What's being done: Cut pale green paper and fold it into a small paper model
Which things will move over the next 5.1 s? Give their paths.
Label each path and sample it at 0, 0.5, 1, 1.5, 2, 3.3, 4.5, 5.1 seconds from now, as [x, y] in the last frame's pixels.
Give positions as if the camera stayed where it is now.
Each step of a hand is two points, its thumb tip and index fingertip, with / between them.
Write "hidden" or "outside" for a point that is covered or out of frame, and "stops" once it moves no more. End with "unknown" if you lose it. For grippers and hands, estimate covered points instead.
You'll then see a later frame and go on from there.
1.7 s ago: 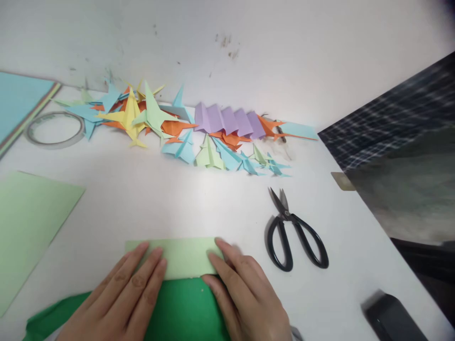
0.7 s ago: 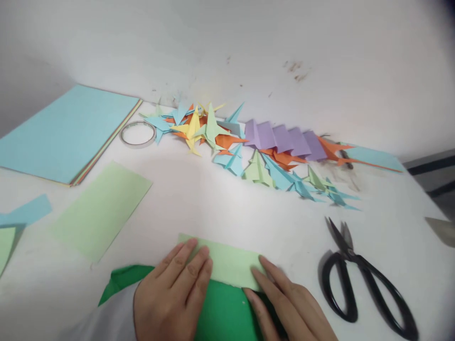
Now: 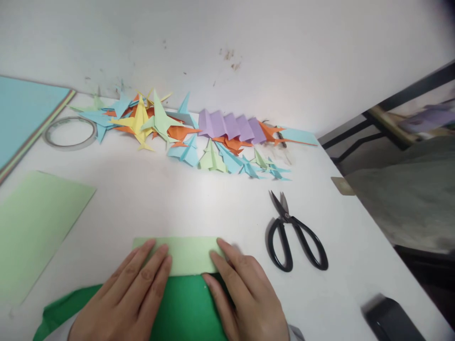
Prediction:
small pale green folding paper: [181, 256] [180, 256] [178, 256] [178, 256] [177, 259] [170, 260] [181, 233] [172, 251]
left hand: [155, 302]/[173, 266] [174, 295]/[174, 260] [179, 310]/[184, 263] [168, 309]/[165, 253] [161, 317]/[173, 267] [131, 284]/[142, 266] [137, 256]/[156, 241] [155, 272]/[169, 257]
right hand: [212, 276]/[212, 254] [182, 311]/[195, 251] [175, 321]/[191, 250] [177, 319]/[190, 250] [173, 332]/[180, 257] [197, 289]/[214, 262] [225, 232]/[217, 232] [192, 259]/[184, 244]

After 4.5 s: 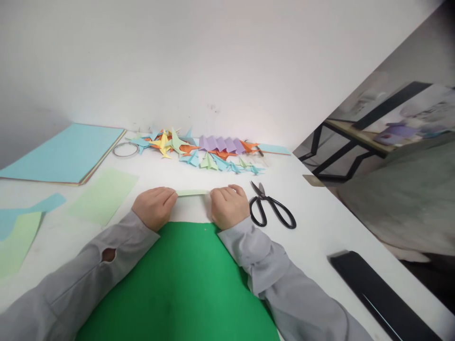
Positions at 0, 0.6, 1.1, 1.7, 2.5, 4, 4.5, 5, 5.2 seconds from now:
small pale green folding paper: [191, 193] [187, 198] [189, 200] [195, 181] [187, 216] [179, 214] [190, 195] [188, 203] [189, 202]
left hand: [169, 197]/[177, 197] [179, 203]/[185, 201] [182, 205]/[189, 202] [150, 184]/[157, 179] [181, 199]/[194, 188] [181, 192]/[185, 195] [178, 196]/[180, 187] [185, 206]/[190, 208] [177, 199]/[182, 202]
right hand: [218, 196]/[213, 199] [198, 204]/[193, 198] [200, 203]/[193, 201] [213, 193]/[207, 192] [189, 210]/[186, 214] [186, 209]/[191, 214] [208, 200]/[201, 197] [199, 208]/[191, 205] [201, 204]/[194, 203]

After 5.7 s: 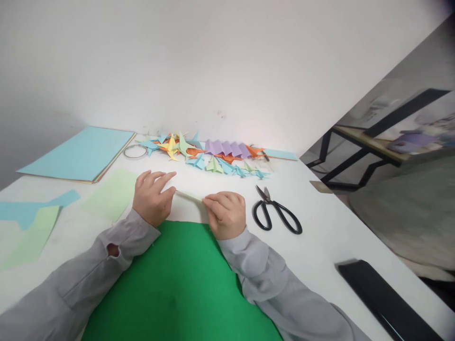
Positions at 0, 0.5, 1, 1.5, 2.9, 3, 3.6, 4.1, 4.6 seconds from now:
small pale green folding paper: [194, 199] [193, 198] [196, 194] [193, 205] [191, 198] [190, 199] [187, 198] stops
left hand: [170, 191]/[175, 193] [168, 190]/[171, 193] [166, 189]/[169, 189] [189, 209]/[195, 211] [165, 182]/[167, 185] [166, 182]/[166, 184] [187, 208]/[187, 181] [188, 214]/[191, 186] [188, 210]/[191, 186]
right hand: [208, 202]/[203, 202] [208, 202]/[204, 202] [214, 201]/[208, 200] [199, 209]/[193, 209] [214, 194]/[214, 202] [214, 194]/[213, 203] [214, 189]/[212, 205] [204, 195]/[206, 211] [203, 196]/[204, 212]

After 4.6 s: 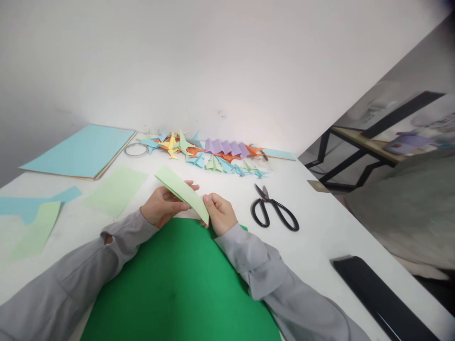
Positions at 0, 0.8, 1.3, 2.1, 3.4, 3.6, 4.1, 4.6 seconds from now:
small pale green folding paper: [185, 194] [203, 211] [198, 202] [196, 201] [200, 213] stops
left hand: [189, 207]/[192, 184] [201, 215]/[208, 206] [194, 203]/[199, 198] [190, 198]/[182, 177] [192, 200]/[194, 200] [192, 200]/[194, 199] [192, 197]/[193, 194] [189, 191]/[191, 194]
right hand: [203, 193]/[204, 208] [200, 204]/[201, 191] [209, 195]/[206, 192] [207, 195]/[209, 190] [208, 197]/[207, 182] [208, 199]/[202, 186] [210, 198]/[204, 183] [211, 198]/[207, 185]

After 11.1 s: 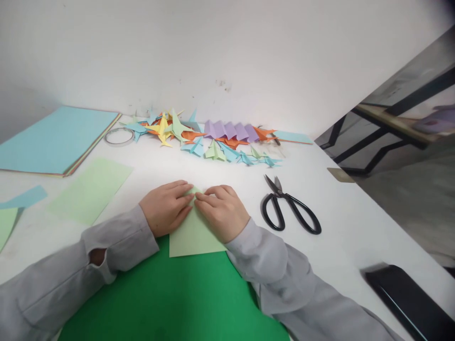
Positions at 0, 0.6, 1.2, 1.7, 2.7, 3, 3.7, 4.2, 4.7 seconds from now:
left hand: [191, 205]/[197, 197] [191, 205]/[196, 197] [190, 206]/[196, 198] [189, 204]/[196, 199] [190, 200]/[196, 197] [203, 211]/[204, 192] [200, 206]/[195, 186] [197, 204]/[195, 183] [184, 190]/[181, 179]
right hand: [198, 201]/[197, 204] [198, 200]/[196, 202] [198, 203]/[194, 201] [194, 206]/[192, 197] [204, 208]/[205, 194] [203, 208]/[202, 194] [208, 209]/[210, 203] [209, 211]/[209, 204] [197, 200]/[195, 188]

